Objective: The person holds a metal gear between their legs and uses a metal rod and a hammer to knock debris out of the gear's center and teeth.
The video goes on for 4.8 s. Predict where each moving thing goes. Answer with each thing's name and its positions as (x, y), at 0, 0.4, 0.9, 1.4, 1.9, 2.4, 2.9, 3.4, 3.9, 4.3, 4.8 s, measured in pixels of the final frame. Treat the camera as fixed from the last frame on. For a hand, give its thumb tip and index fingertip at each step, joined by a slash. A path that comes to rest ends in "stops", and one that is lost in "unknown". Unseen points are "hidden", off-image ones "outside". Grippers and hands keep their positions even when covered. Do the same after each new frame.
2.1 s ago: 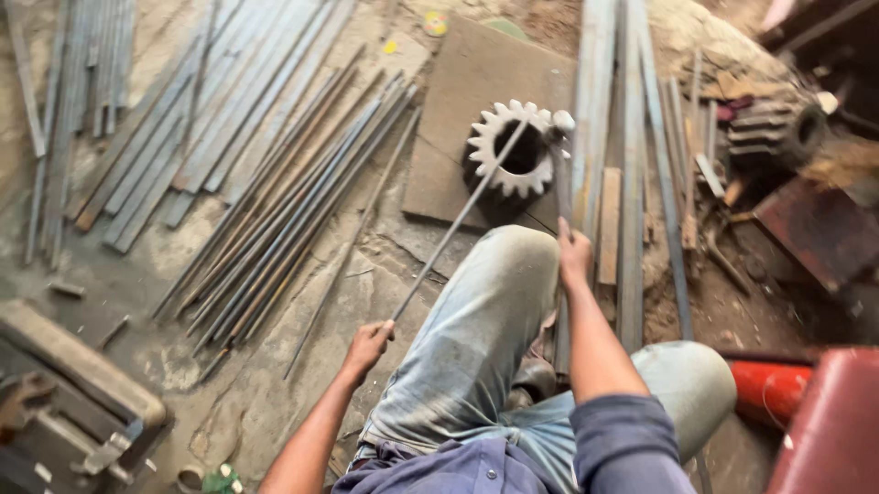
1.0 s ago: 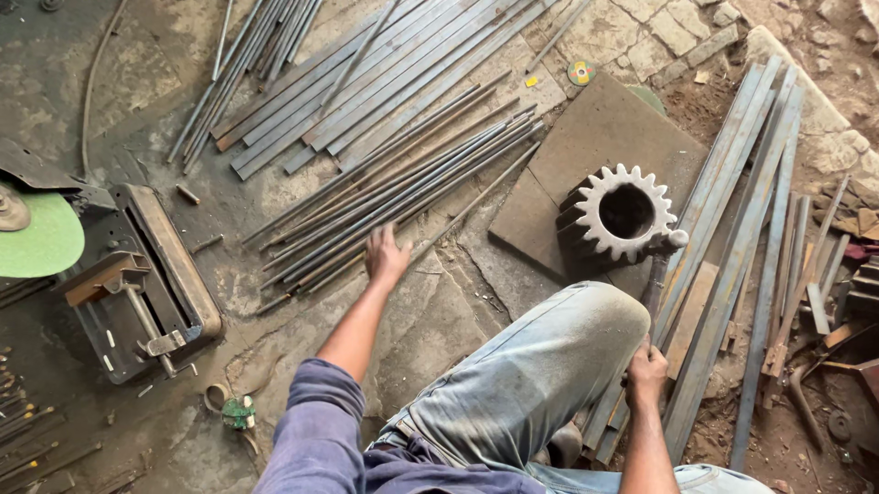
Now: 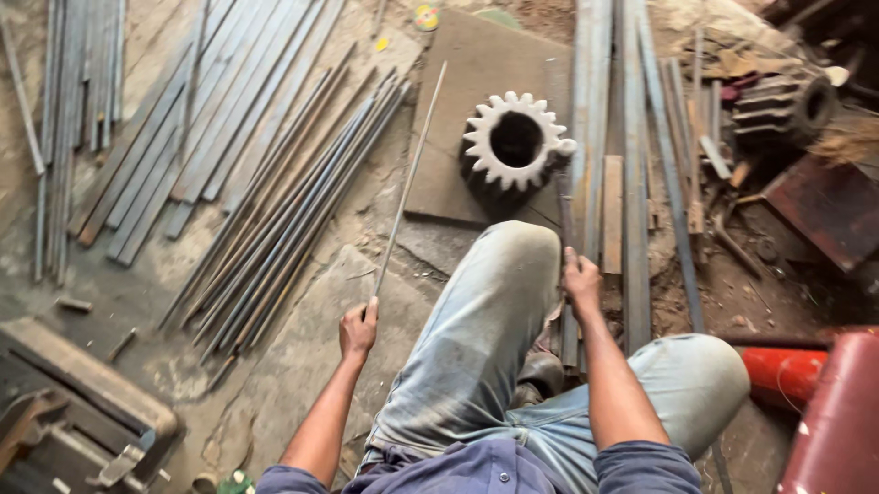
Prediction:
ball-peen hammer: (566, 203) (565, 213) (568, 224) (570, 233) (584, 189) (571, 150) (571, 137) (544, 202) (547, 211) (550, 217) (609, 144)
thin round steel rod: (408, 185) (502, 129) (578, 74) (581, 75) (503, 128) (527, 109) (513, 119) (510, 135) (588, 85) (559, 102) (512, 112)
left hand: (377, 297)/(372, 313) (483, 197)/(489, 199) (575, 120)/(596, 139) (585, 106)/(592, 142) (450, 222)/(451, 243) (485, 182)/(485, 203) (464, 217)/(465, 238) (471, 221)/(475, 238) (590, 115)/(614, 139) (539, 128)/(568, 149) (446, 218)/(446, 234)
right hand: (570, 248)/(569, 269) (569, 254)/(566, 275) (568, 254)/(565, 276) (569, 253)/(566, 277) (592, 249)/(576, 269) (582, 207)/(575, 222) (577, 201)/(570, 212) (556, 264)/(556, 265) (555, 268)/(552, 268) (557, 267)/(549, 279) (598, 224)/(579, 234)

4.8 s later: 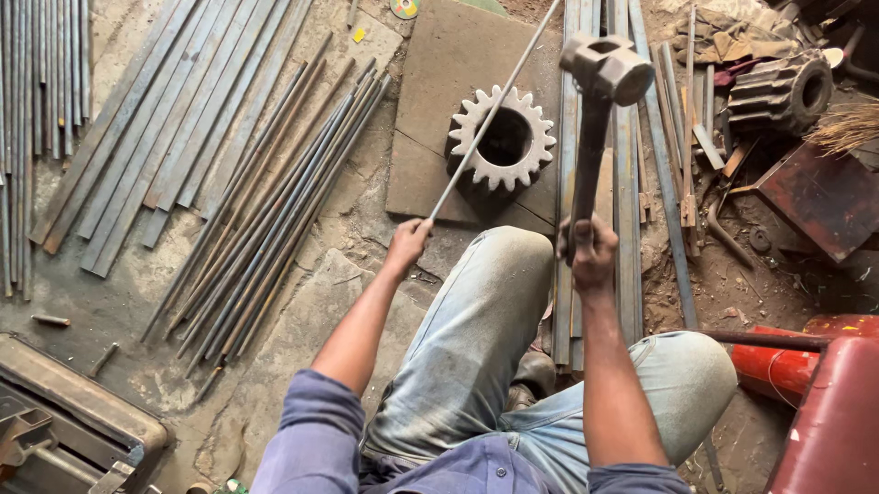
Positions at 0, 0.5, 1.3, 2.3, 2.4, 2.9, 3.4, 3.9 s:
ball-peen hammer: (592, 144) (561, 118) (566, 208) (553, 214) (554, 210) (558, 232) (557, 233) (578, 184)
thin round steel rod: (493, 110) (460, 170) (480, 133) (501, 144) (495, 149) (567, 129) (576, 120) (481, 140)
left hand: (429, 221)/(430, 236) (395, 287)/(394, 300) (405, 279)/(409, 289) (442, 234)/(446, 249) (457, 222)/(464, 235) (560, 155)/(588, 154) (568, 135)/(588, 156) (435, 222)/(436, 239)
right hand: (582, 228)/(563, 236) (566, 192)/(546, 209) (572, 255)/(562, 278) (561, 255)/(555, 271) (562, 254)/(555, 271) (562, 256)/(553, 274) (560, 256)/(547, 271) (581, 245)/(565, 265)

